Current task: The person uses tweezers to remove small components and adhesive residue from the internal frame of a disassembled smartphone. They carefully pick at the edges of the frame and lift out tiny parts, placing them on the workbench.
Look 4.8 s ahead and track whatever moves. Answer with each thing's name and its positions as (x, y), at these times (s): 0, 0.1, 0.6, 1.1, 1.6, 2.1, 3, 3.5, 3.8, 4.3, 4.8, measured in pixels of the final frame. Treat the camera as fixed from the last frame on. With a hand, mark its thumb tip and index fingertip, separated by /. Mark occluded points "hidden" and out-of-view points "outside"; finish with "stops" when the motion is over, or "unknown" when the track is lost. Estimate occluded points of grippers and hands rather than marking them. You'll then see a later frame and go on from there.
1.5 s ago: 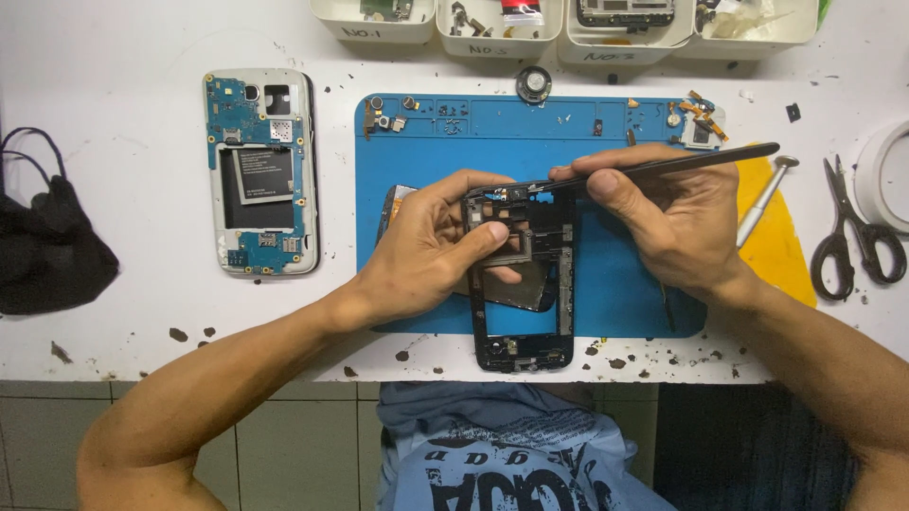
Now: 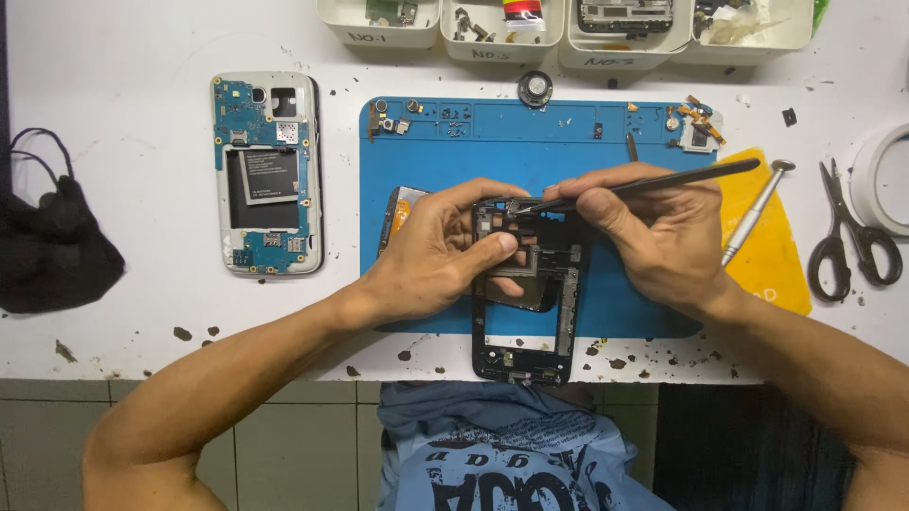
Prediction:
black smartphone mid-frame: (528, 291) (529, 290) (528, 287) (527, 282) (534, 277) (540, 274) (539, 282) (528, 279) (515, 284) (525, 283) (524, 282)
black tweezers: (635, 187) (635, 188) (659, 171) (661, 171) (711, 155) (684, 166) (635, 209) (663, 161) (638, 162) (652, 143) (631, 156)
left hand: (518, 241)/(535, 204) (516, 239)/(534, 201) (516, 237)/(531, 200) (517, 236)/(533, 195) (513, 239)/(513, 193) (516, 238)/(513, 197) (520, 239)/(516, 204) (512, 244)/(507, 188) (497, 236)/(496, 184) (490, 217)/(521, 184) (494, 205)/(485, 190)
right hand: (579, 196)/(568, 192) (579, 195)/(567, 191) (601, 176)/(585, 171) (606, 177)/(590, 172) (651, 167)/(617, 163) (657, 169)/(609, 165) (602, 215)/(578, 194) (638, 159)/(608, 165) (609, 157)/(581, 169) (625, 138)/(588, 158) (577, 176)/(572, 162)

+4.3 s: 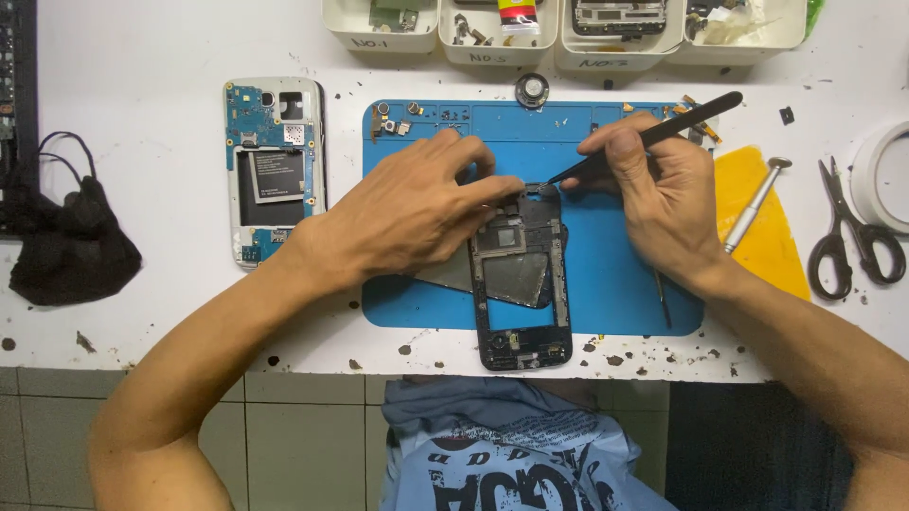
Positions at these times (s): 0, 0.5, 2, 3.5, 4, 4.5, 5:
black tweezers: (642, 141) (623, 153) (617, 159) (602, 163) (614, 148) (714, 109) (689, 150)
left hand: (488, 214)/(517, 182) (491, 202)/(482, 188) (488, 197)/(485, 187) (485, 196)/(484, 180) (484, 197)/(484, 179) (490, 204)/(492, 172) (540, 179)/(543, 140)
right hand: (614, 135)/(582, 156) (570, 173)/(566, 160) (564, 171)/(556, 171) (553, 176)/(545, 171) (566, 168)/(556, 164) (642, 124)/(635, 111) (628, 167)/(608, 151)

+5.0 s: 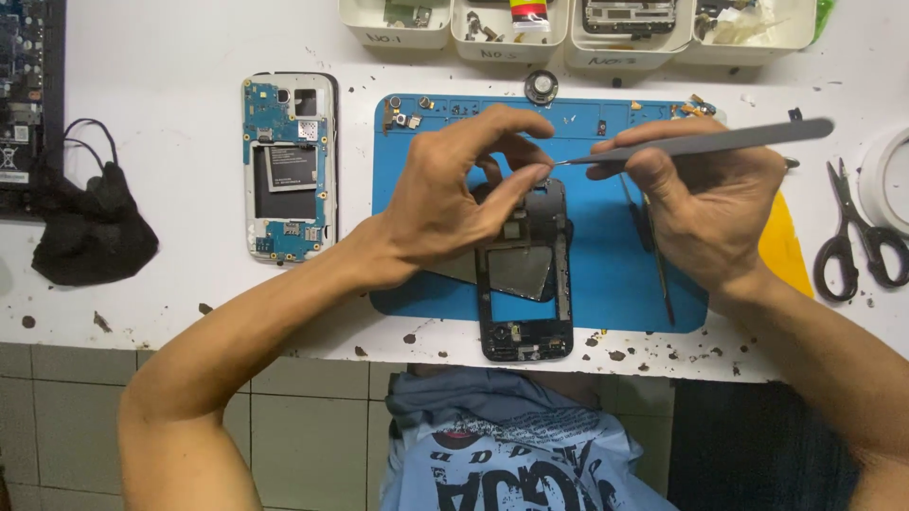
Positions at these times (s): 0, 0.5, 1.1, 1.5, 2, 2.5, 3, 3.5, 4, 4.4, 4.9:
black smartphone mid-frame: (521, 273) (521, 273) (521, 273) (521, 273) (521, 273) (521, 273) (526, 270) (526, 273) (564, 224) (575, 192) (562, 188)
black tweezers: (693, 145) (678, 136) (665, 162) (567, 210) (562, 202) (568, 206) (569, 202) (572, 205) (642, 155) (664, 115) (698, 164)
left hand: (546, 173)/(550, 133) (463, 161)/(428, 164) (446, 136)/(455, 115) (449, 127)/(455, 125) (472, 151)/(464, 144) (474, 159)/(476, 136) (461, 268)/(488, 182) (464, 250)/(489, 182) (491, 262)/(502, 157) (527, 195)/(557, 190) (513, 186)/(536, 185)
right hand: (632, 161)/(614, 146) (619, 148)/(605, 141) (612, 164)/(596, 146) (542, 242)/(536, 190) (533, 257)/(530, 180) (533, 254)/(539, 173) (538, 251)/(538, 171) (542, 249)/(542, 176) (585, 204)/(618, 120) (595, 165)/(639, 74) (654, 175)/(658, 129)

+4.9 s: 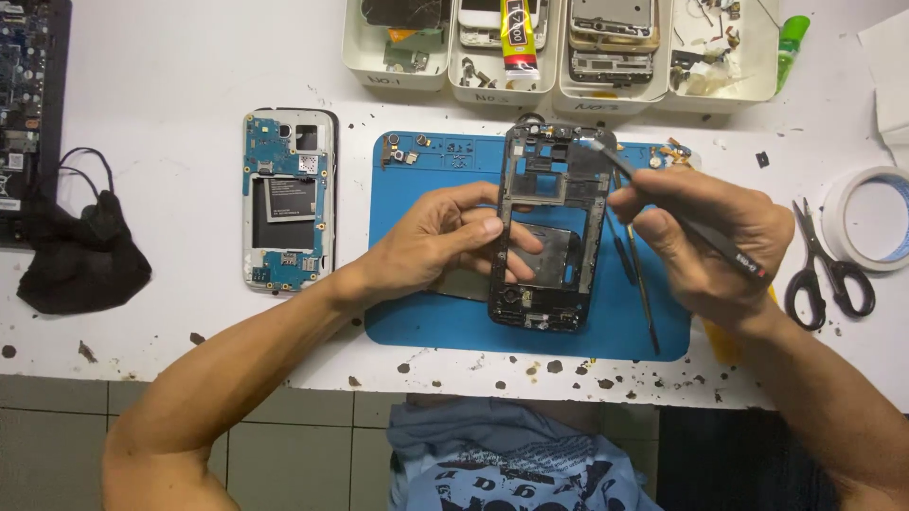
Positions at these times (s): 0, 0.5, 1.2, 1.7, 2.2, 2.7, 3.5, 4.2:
black smartphone mid-frame: (551, 227) (540, 203) (526, 182) (527, 183) (527, 184) (516, 156) (505, 146) (502, 146)
black tweezers: (676, 209) (651, 251) (640, 263) (636, 264) (635, 263) (651, 257) (634, 250) (633, 252)
left hand: (506, 225)/(527, 224) (494, 206)/(510, 207) (479, 189)/(490, 190) (480, 191)/(490, 191) (482, 191)/(494, 190) (471, 184)/(484, 172) (466, 183)/(480, 165) (460, 180)/(473, 169)
right hand: (637, 217)/(639, 176) (610, 259)/(606, 231) (592, 263)/(589, 257) (586, 262)/(583, 256) (587, 262)/(584, 254) (601, 250)/(601, 241) (586, 242)/(591, 234) (588, 250)/(590, 238)

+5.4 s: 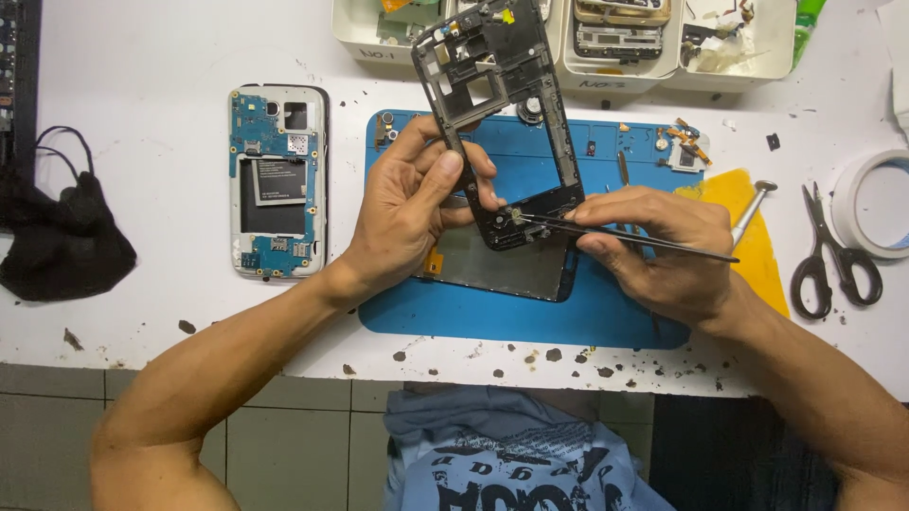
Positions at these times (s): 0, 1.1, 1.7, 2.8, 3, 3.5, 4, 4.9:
black smartphone mid-frame: (501, 124) (496, 119) (493, 121) (488, 121) (489, 122) (487, 117) (479, 144) (430, 192)
black tweezers: (629, 237) (709, 214) (684, 221) (705, 219) (699, 217) (711, 179) (661, 238) (674, 241)
left hand: (459, 157)/(469, 148) (449, 149)/(462, 135) (447, 149)/(462, 128) (436, 140)/(445, 133) (435, 141)/(446, 129) (430, 136)/(448, 109) (448, 166)/(457, 135) (473, 260)/(461, 137)
right hand: (577, 241)/(580, 222) (668, 197)/(654, 196) (634, 211)/(625, 210) (661, 199)/(652, 200) (656, 201)/(644, 201) (691, 174)/(661, 157) (577, 248)/(605, 216) (653, 242)/(650, 168)

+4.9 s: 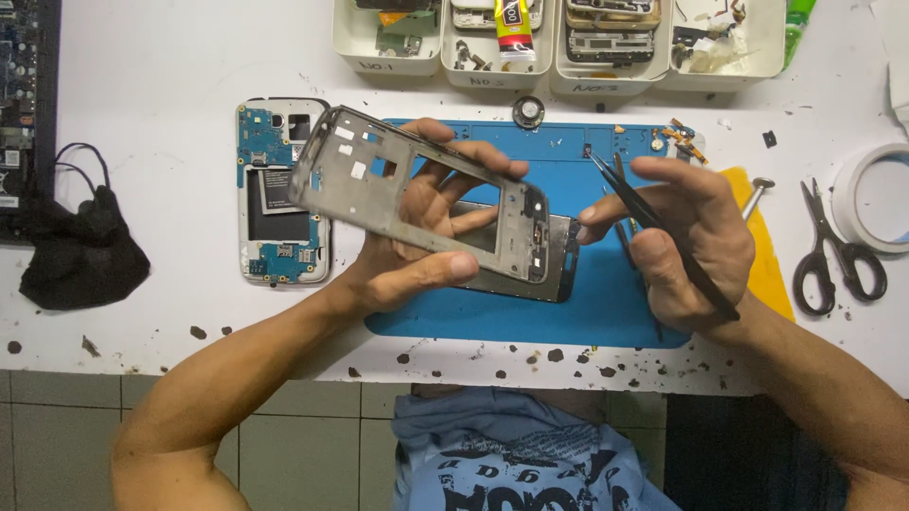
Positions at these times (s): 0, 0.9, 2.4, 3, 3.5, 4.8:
black smartphone mid-frame: (423, 196) (441, 134) (445, 139) (442, 137) (440, 135) (418, 214)
black tweezers: (665, 238) (643, 272) (626, 256) (628, 238) (583, 256) (639, 271)
left hand: (466, 260)/(451, 143) (484, 204)/(424, 154) (481, 203)/(426, 157) (479, 200)/(427, 150) (478, 196)/(425, 150) (485, 257)/(486, 218)
right hand: (643, 239)/(640, 168) (592, 244)/(594, 232) (574, 239)/(571, 225) (578, 229)/(568, 213) (560, 252)/(553, 229) (588, 248)/(594, 246)

